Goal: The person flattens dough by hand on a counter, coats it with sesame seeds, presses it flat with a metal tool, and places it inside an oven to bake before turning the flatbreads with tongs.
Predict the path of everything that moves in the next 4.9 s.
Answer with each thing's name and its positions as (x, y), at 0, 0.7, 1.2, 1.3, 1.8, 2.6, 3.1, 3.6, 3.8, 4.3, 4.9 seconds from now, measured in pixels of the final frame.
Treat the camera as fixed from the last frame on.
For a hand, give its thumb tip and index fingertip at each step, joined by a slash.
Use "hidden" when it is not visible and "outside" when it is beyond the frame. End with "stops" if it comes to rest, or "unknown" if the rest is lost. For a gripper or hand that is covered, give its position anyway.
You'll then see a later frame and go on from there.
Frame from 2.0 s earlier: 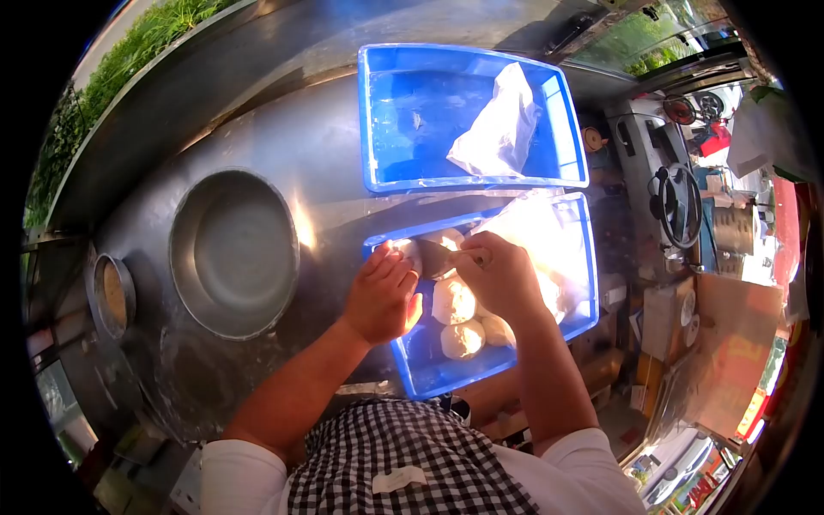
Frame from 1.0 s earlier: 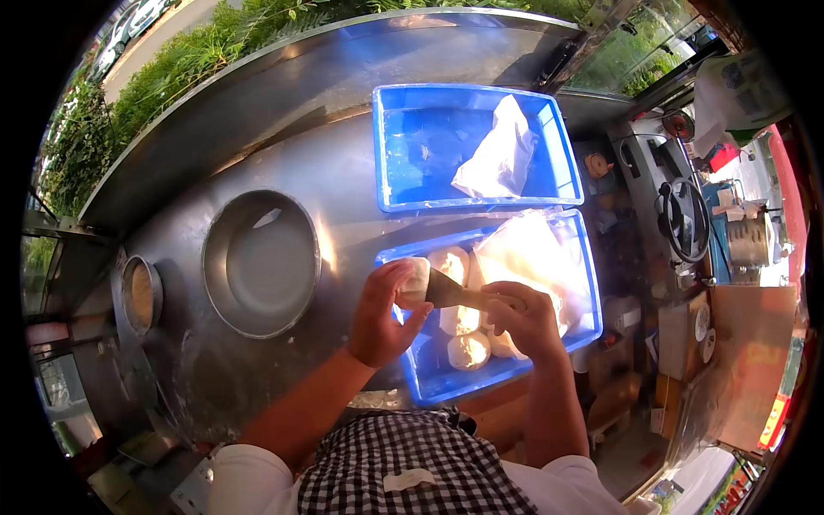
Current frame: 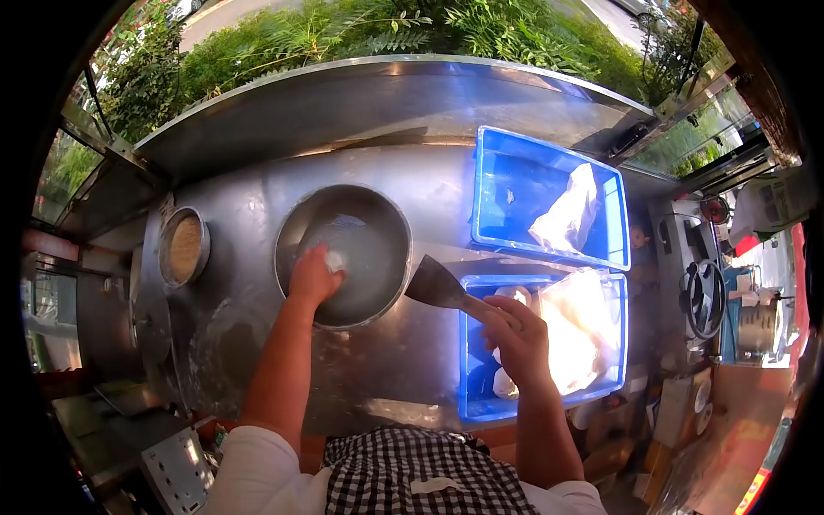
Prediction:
white piece of dough: (333, 261) (338, 290) (287, 301) (252, 315) (233, 336) (230, 344) (233, 348) (225, 357) (231, 347) (212, 344) (212, 344)
metal scraper with wooden handle: (457, 297) (373, 283) (412, 278) (400, 281) (308, 300) (271, 325) (283, 316) stops
left hand: (342, 274)/(325, 247) (344, 293)/(330, 274) (267, 304)/(273, 280) (235, 317)/(239, 295) (238, 336)/(219, 322) (244, 335)/(227, 314) (254, 363)/(247, 338) (207, 357)/(195, 340) stops
right hand: (487, 313)/(484, 302) (377, 280)/(386, 280) (432, 295)/(436, 286) (419, 301)/(423, 290) (304, 318)/(312, 305) (268, 337)/(273, 325) (275, 332)/(283, 322) (219, 359)/(211, 332) (221, 364)/(212, 334) (195, 358)/(204, 352) (163, 240)/(167, 247)

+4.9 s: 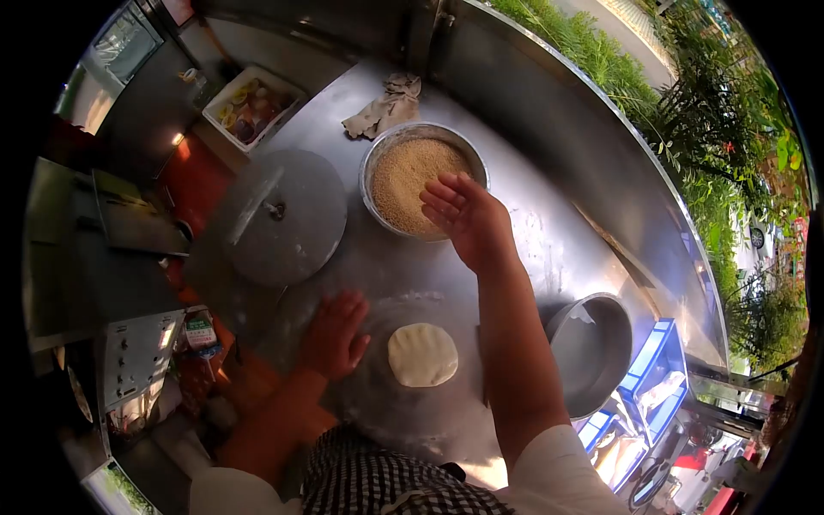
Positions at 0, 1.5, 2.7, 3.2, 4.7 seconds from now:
white piece of dough: (422, 354) (422, 351) (429, 361) (420, 372) (420, 362)
left hand: (365, 338)/(363, 305) (364, 339)/(363, 310) (445, 413)/(463, 386) (404, 390)/(402, 348) (412, 416)/(414, 375)
right hand: (463, 176)/(441, 178) (434, 347)/(411, 343) (498, 397)/(479, 389) (442, 351)/(434, 342) (430, 391)/(442, 361)

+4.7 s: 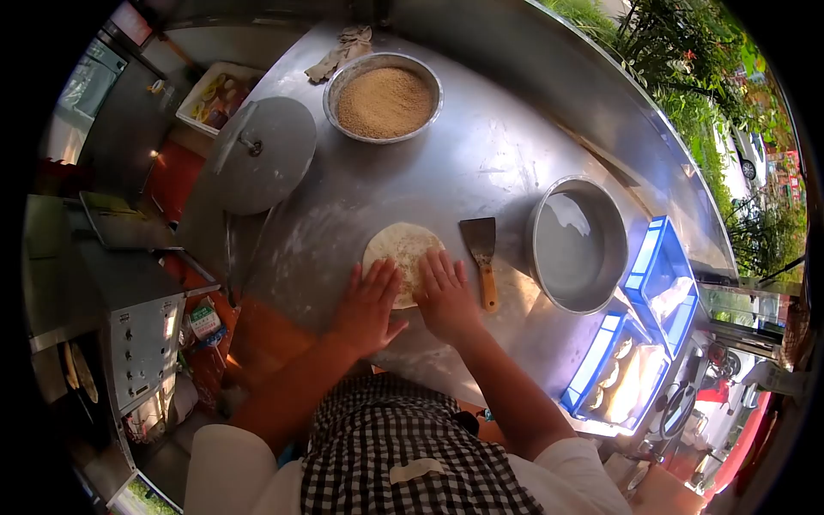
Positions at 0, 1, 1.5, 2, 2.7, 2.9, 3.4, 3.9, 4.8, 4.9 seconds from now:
left hand: (404, 320)/(398, 272) (432, 263)/(430, 221) (425, 318)/(434, 276) (397, 281)/(384, 230) (387, 311)/(384, 260) (402, 336)/(407, 292) (364, 323)/(358, 283) (312, 298)/(294, 265) (219, 159)/(199, 139) (230, 146)/(220, 137)
right hand: (419, 290)/(425, 257) (464, 258)/(469, 239) (456, 266)/(456, 253) (439, 257)/(426, 257) (430, 277)/(415, 277) (478, 263)/(466, 259) (554, 255)/(562, 252) (436, 263)/(434, 254) (403, 271)/(409, 253) (416, 274)/(422, 256)

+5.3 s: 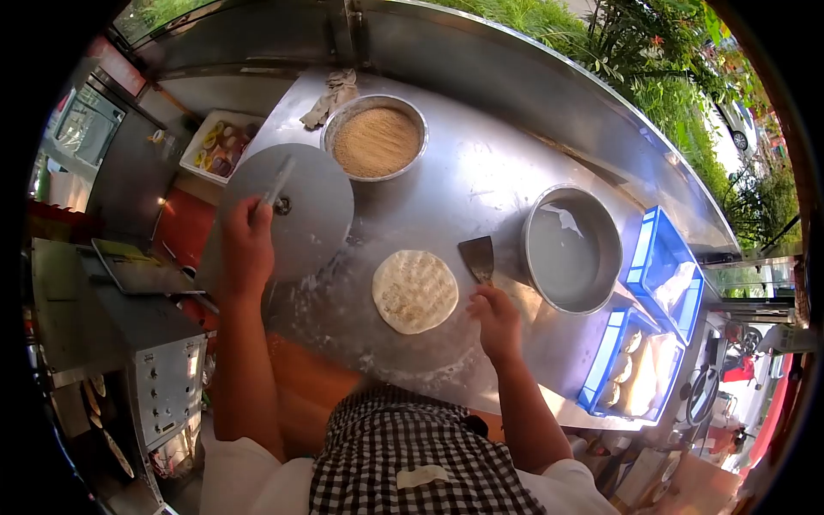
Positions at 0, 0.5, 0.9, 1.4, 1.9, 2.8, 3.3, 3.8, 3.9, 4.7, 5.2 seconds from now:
round metal press with handle: (285, 212) (421, 296) (423, 298) (419, 297) (414, 294) (413, 293) (415, 295) (417, 304) (417, 300) stops
left hand: (265, 205)/(264, 203) (408, 301)/(403, 292) (384, 280)/(383, 270) (395, 271)/(393, 248) (410, 280)/(400, 249) (409, 273)/(401, 239) (419, 298)/(404, 250) (427, 319)/(410, 263) (426, 319)/(410, 263) (424, 296)/(399, 243) (425, 295)/(400, 242)
right hand: (476, 298)/(476, 289) (491, 290)/(491, 279) (481, 294)/(483, 277) (456, 279)/(456, 250) (429, 275)/(438, 244) (417, 268)/(425, 235) (421, 266)/(430, 234) (431, 283)/(435, 252) (431, 285)/(435, 253) (426, 270)/(436, 240) (426, 269)/(438, 238)

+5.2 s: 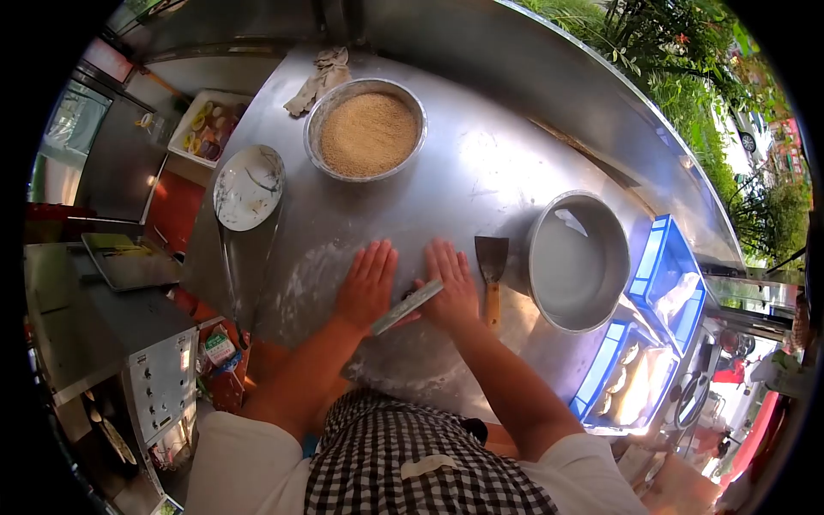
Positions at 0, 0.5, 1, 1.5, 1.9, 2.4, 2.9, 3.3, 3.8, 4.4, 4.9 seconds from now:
round metal press with handle: (407, 309) (407, 309) (410, 310) (412, 308) (412, 304) (404, 318) (394, 318) (297, 223) (251, 201) stops
left hand: (417, 310)/(391, 250) (418, 314)/(390, 252) (417, 312)/(389, 253) (413, 322)/(390, 265) (412, 321)/(390, 265) (401, 314)/(393, 289) (404, 319)/(401, 302) (256, 219)/(240, 196) (228, 185)/(217, 177) (409, 324)/(415, 290) (442, 372)/(454, 329)
right hand: (419, 279)/(433, 244) (420, 283)/(431, 248) (421, 285)/(433, 248) (418, 283)/(431, 248) (418, 284)/(432, 248) (448, 283)/(462, 250) (522, 311)/(526, 286) (501, 288)/(498, 267) (452, 294)/(463, 278) (486, 282)/(483, 273) (508, 305)/(502, 297)

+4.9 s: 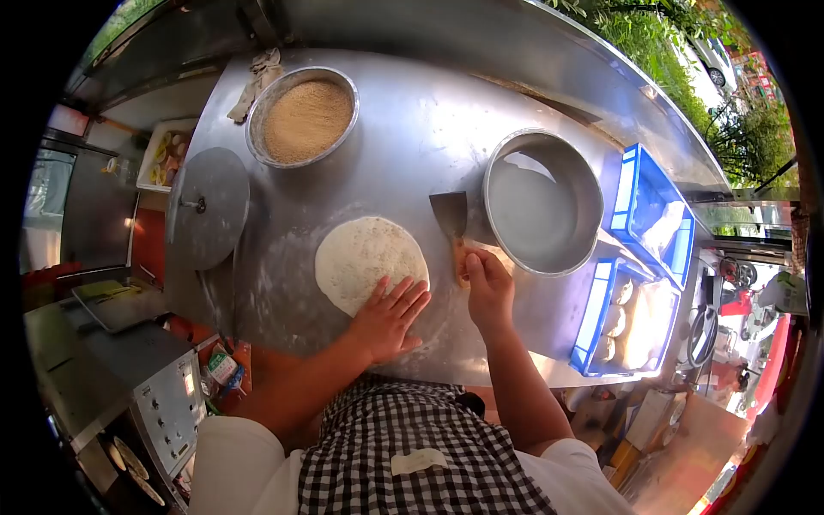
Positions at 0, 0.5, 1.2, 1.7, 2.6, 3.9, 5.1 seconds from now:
white piece of dough: (371, 265) (370, 268) (368, 264) (373, 268) (373, 269) (233, 444) outside
left hand: (421, 340)/(425, 293) (425, 276)/(421, 226) (416, 317)/(412, 270) (379, 353)/(374, 311) (327, 300)/(309, 271) (213, 471)/(214, 472) outside
right hand: (470, 256)/(464, 249) (473, 255)/(468, 247) (433, 262)/(422, 257) (415, 261)/(421, 252) (401, 257)/(406, 260) (280, 498)/(272, 481) (148, 489)/(144, 484)

